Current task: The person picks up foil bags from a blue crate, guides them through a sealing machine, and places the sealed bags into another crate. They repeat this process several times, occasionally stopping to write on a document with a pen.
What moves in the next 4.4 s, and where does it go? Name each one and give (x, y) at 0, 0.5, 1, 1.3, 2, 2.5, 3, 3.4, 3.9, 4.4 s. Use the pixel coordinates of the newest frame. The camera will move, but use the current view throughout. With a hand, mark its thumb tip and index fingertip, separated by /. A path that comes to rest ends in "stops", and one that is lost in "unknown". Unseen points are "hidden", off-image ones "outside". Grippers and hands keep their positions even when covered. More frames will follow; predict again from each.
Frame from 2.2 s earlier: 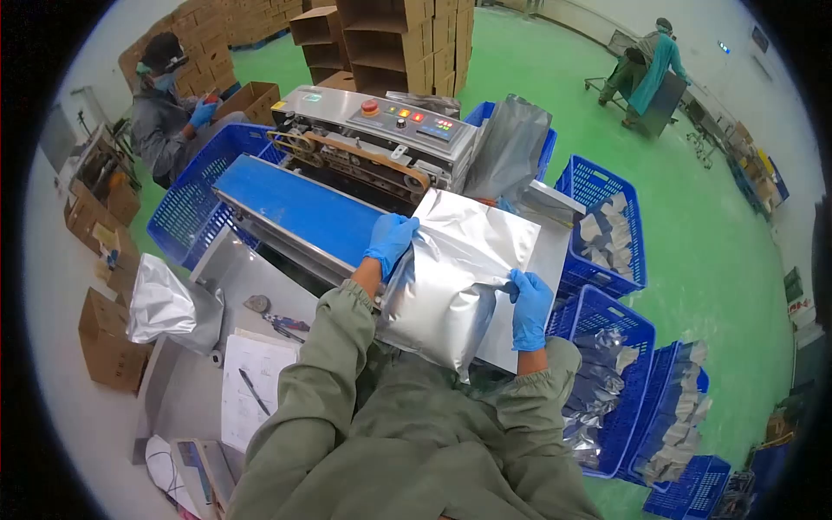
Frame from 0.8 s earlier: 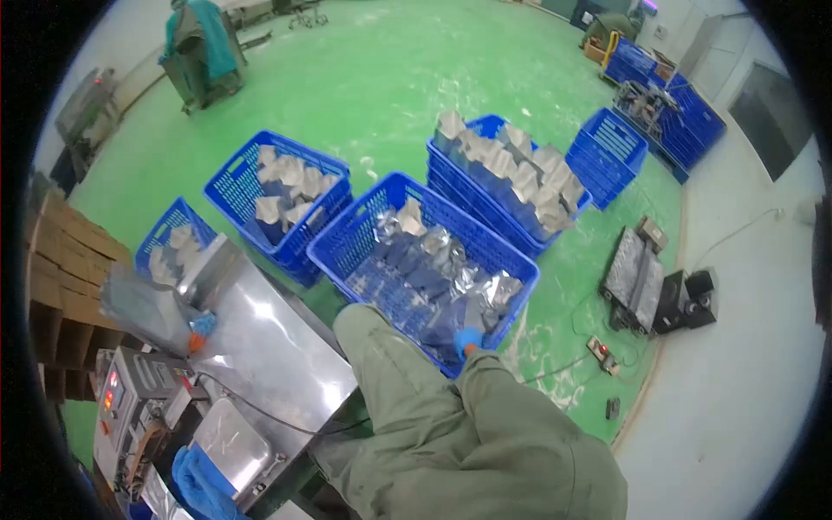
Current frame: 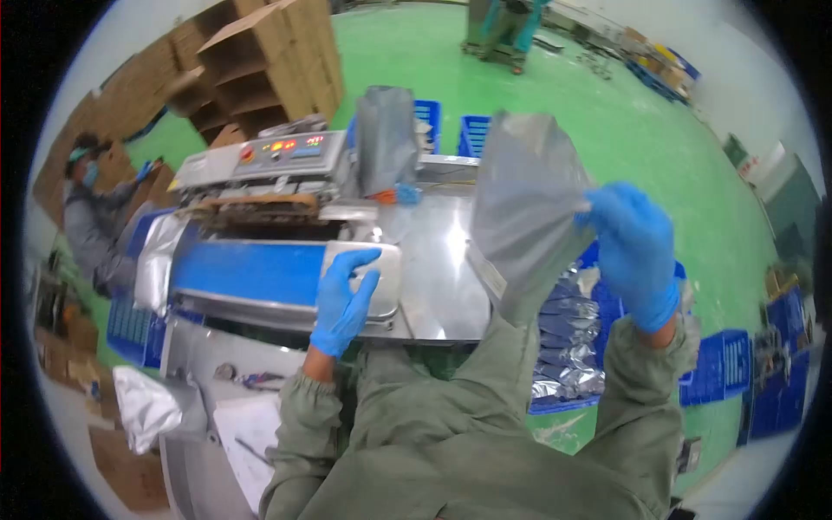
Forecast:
silver foil bag: (526, 214) (339, 226) (347, 238) (364, 278) (288, 270) (309, 262) (148, 268) stops
silver foil bag: hidden hidden hidden hidden hidden (565, 378) (536, 386) (553, 373) (577, 262) (317, 251)
left hand: (372, 272)/(371, 253) (291, 245)/(291, 230) (283, 211)/(285, 220) (313, 237)/(311, 251) (248, 230)/(245, 232) (333, 283)/(335, 280) (397, 296)/(401, 293) (388, 300)/(394, 297) (430, 290)/(436, 284) (282, 222)/(287, 205)
right hand: (593, 223)/(582, 206) (405, 200)/(405, 184) (413, 226)/(414, 241) (418, 247)/(421, 260) (331, 239)/(333, 246) (543, 324)/(547, 326) (539, 389)/(543, 390) (561, 369)/(560, 364) (614, 251)/(605, 241) (424, 188)/(400, 179)

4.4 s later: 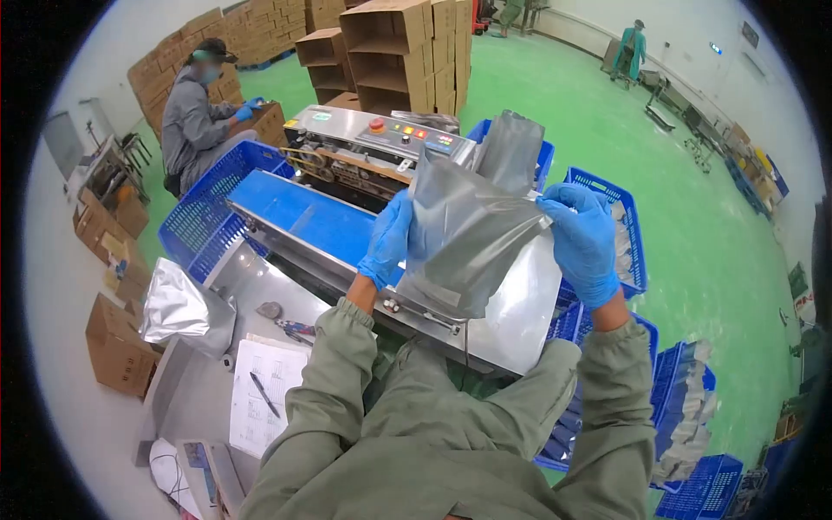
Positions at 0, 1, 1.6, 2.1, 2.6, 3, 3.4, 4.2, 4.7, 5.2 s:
silver foil bag: (468, 237) (456, 270) (397, 248) (483, 244) (243, 191) (243, 191) (243, 191) (243, 191) hidden hidden
silver foil bag: hidden hidden hidden (648, 349) (629, 358) (672, 321) (553, 214) (486, 230) (443, 285) (358, 261)
left hand: (413, 199)/(419, 187) (428, 219)/(426, 232) (369, 194)/(365, 199) (494, 262)/(488, 264) (543, 291)/(543, 291) (536, 307)/(543, 305) (480, 204)/(476, 186) (441, 175)/(442, 186) (417, 220)/(410, 230) (363, 197)/(352, 192)
right hand: (556, 222)/(544, 207) (521, 267)/(515, 282) (444, 237)/(441, 249) (608, 311)/(605, 314) (616, 357)/(616, 361) (670, 312)/(669, 307) (628, 206)/(623, 193) (550, 231)/(541, 247) (507, 259)/(503, 275) (438, 235)/(435, 245)

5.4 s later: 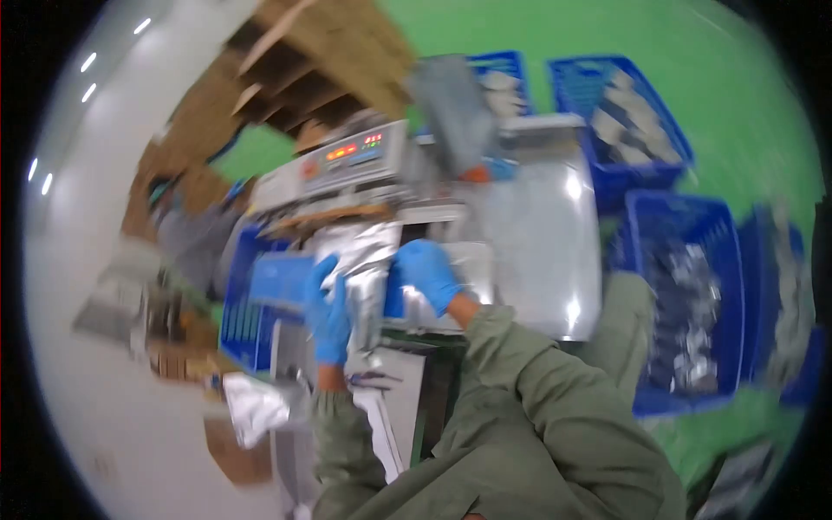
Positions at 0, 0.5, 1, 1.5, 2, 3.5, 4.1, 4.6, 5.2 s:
silver foil bag: (358, 279) (261, 288) (261, 288) (261, 288) (261, 288) hidden hidden hidden hidden
silver foil bag: hidden (688, 261) (709, 242) (620, 230) (408, 271) (359, 284) (258, 282) stops
silver foil bag: hidden hidden hidden hidden hidden hidden (696, 286) (697, 276) (537, 189)
left hand: (338, 277)/(332, 261) (519, 270)/(515, 266) (540, 280)/(539, 273) (496, 284)/(492, 252) (338, 277)/(349, 275) (328, 262)/(323, 251) (497, 271)/(499, 268) (507, 303)/(512, 297) (367, 269)/(365, 241)
right hand: (402, 259)/(404, 260) (674, 270)/(677, 273) (703, 243)/(702, 243) (699, 163)/(687, 156) (476, 243)/(481, 229) (394, 262)/(398, 265) (700, 282)/(703, 288) (720, 259)/(719, 260) (572, 176)/(526, 161)

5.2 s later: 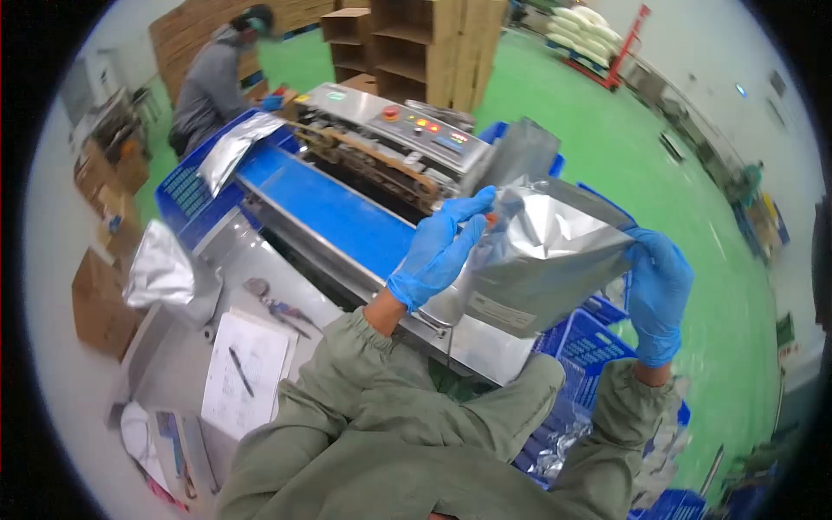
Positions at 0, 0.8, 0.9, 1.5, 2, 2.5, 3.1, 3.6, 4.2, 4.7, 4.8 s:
silver foil bag: (543, 257) (474, 234) (471, 231) (434, 287) (353, 246) (279, 185) (255, 163) (255, 163) hidden hidden hidden
silver foil bag: hidden hidden hidden hidden hidden (604, 416) (584, 409) (630, 314) (487, 247) (469, 267) (457, 283)
left hand: (486, 222)/(488, 204) (402, 194)/(407, 200) (408, 180)/(410, 190) (419, 214)/(411, 225) (373, 182)/(368, 185) (463, 276)/(458, 275) (501, 306)/(506, 305) (500, 304)/(508, 282) (427, 223)/(429, 222) (440, 202)/(432, 215) (437, 214)/(427, 225)
right hand: (640, 255)/(632, 237) (522, 263)/(523, 263) (526, 262)/(524, 265) (501, 276)/(494, 286) (436, 237)/(433, 246) (592, 378)/(589, 379) (593, 406)/(592, 408) (672, 328)/(671, 323) (541, 262)/(542, 253) (533, 274)/(525, 283) (525, 280)/(517, 291)

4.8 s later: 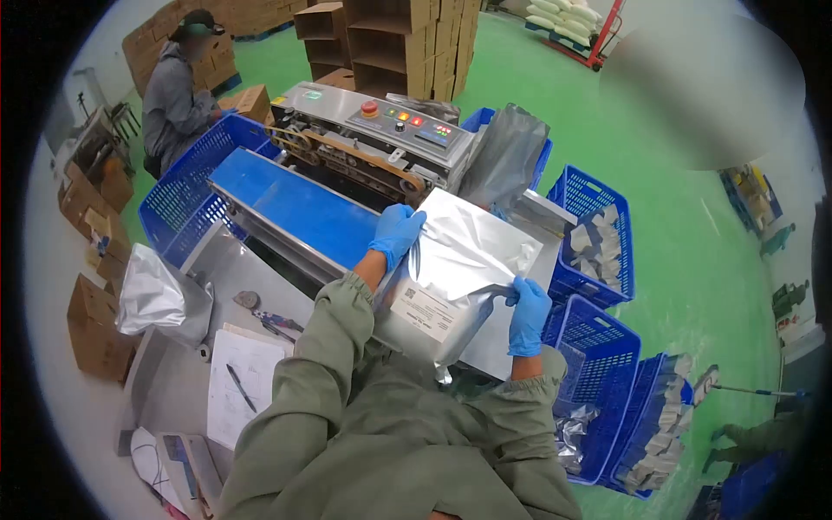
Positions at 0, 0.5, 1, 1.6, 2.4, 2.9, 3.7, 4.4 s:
silver foil bag: (451, 279) (389, 263) (296, 209) (228, 175) (228, 175) hidden hidden hidden
silver foil bag: hidden hidden hidden (587, 414) (663, 307) (452, 256) (471, 249) (420, 267)
left hand: (425, 212)/(416, 224) (379, 196)/(370, 204) (412, 245)/(416, 237) (506, 305)/(509, 305) (494, 316)/(499, 304) (382, 213)/(392, 204) (428, 188)/(425, 199) (398, 200)/(389, 208)
right hand: (521, 276)/(513, 287) (462, 245)/(456, 253) (450, 254)/(445, 258) (569, 409)/(567, 414) (678, 309)/(674, 312) (533, 236)/(523, 231) (535, 272)/(526, 276) (481, 257)/(475, 269)

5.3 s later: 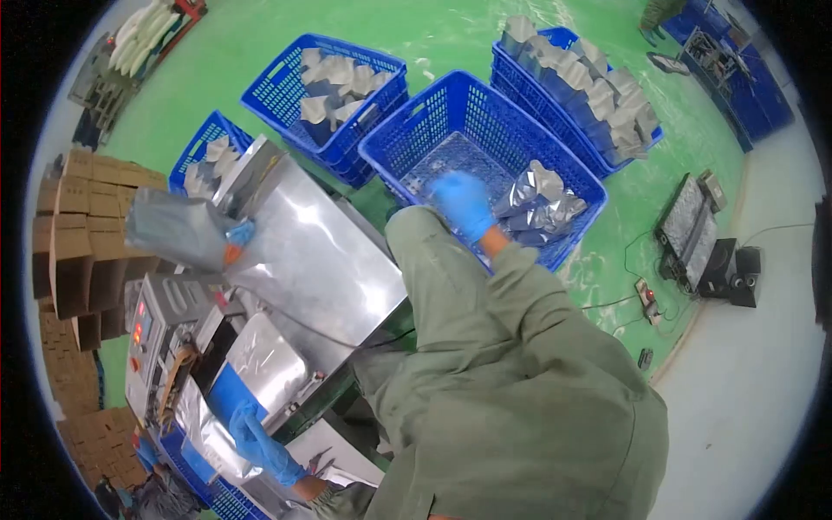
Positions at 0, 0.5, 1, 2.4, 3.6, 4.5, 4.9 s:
silver foil bag: (212, 433) (166, 469) (166, 469) hidden hidden hidden hidden
silver foil bag: (530, 191) (523, 199) (427, 198) (176, 450) (212, 433) (214, 440) (214, 440)
silver foil bag: hidden hidden (534, 255) (534, 255) (534, 255) (548, 217) (551, 211)
left hand: (246, 414)/(249, 407) (276, 359)/(271, 353) (286, 385)/(284, 378) (158, 405)/(167, 395) (178, 423)/(181, 417) (283, 335)/(290, 333) (293, 350)/(300, 345)
right hand: (439, 195)/(439, 191) (520, 193)/(529, 194) (479, 156)/(482, 162) (208, 351)/(214, 356) (218, 374)/(230, 371) (541, 217)/(546, 218) (538, 216)/(540, 216)

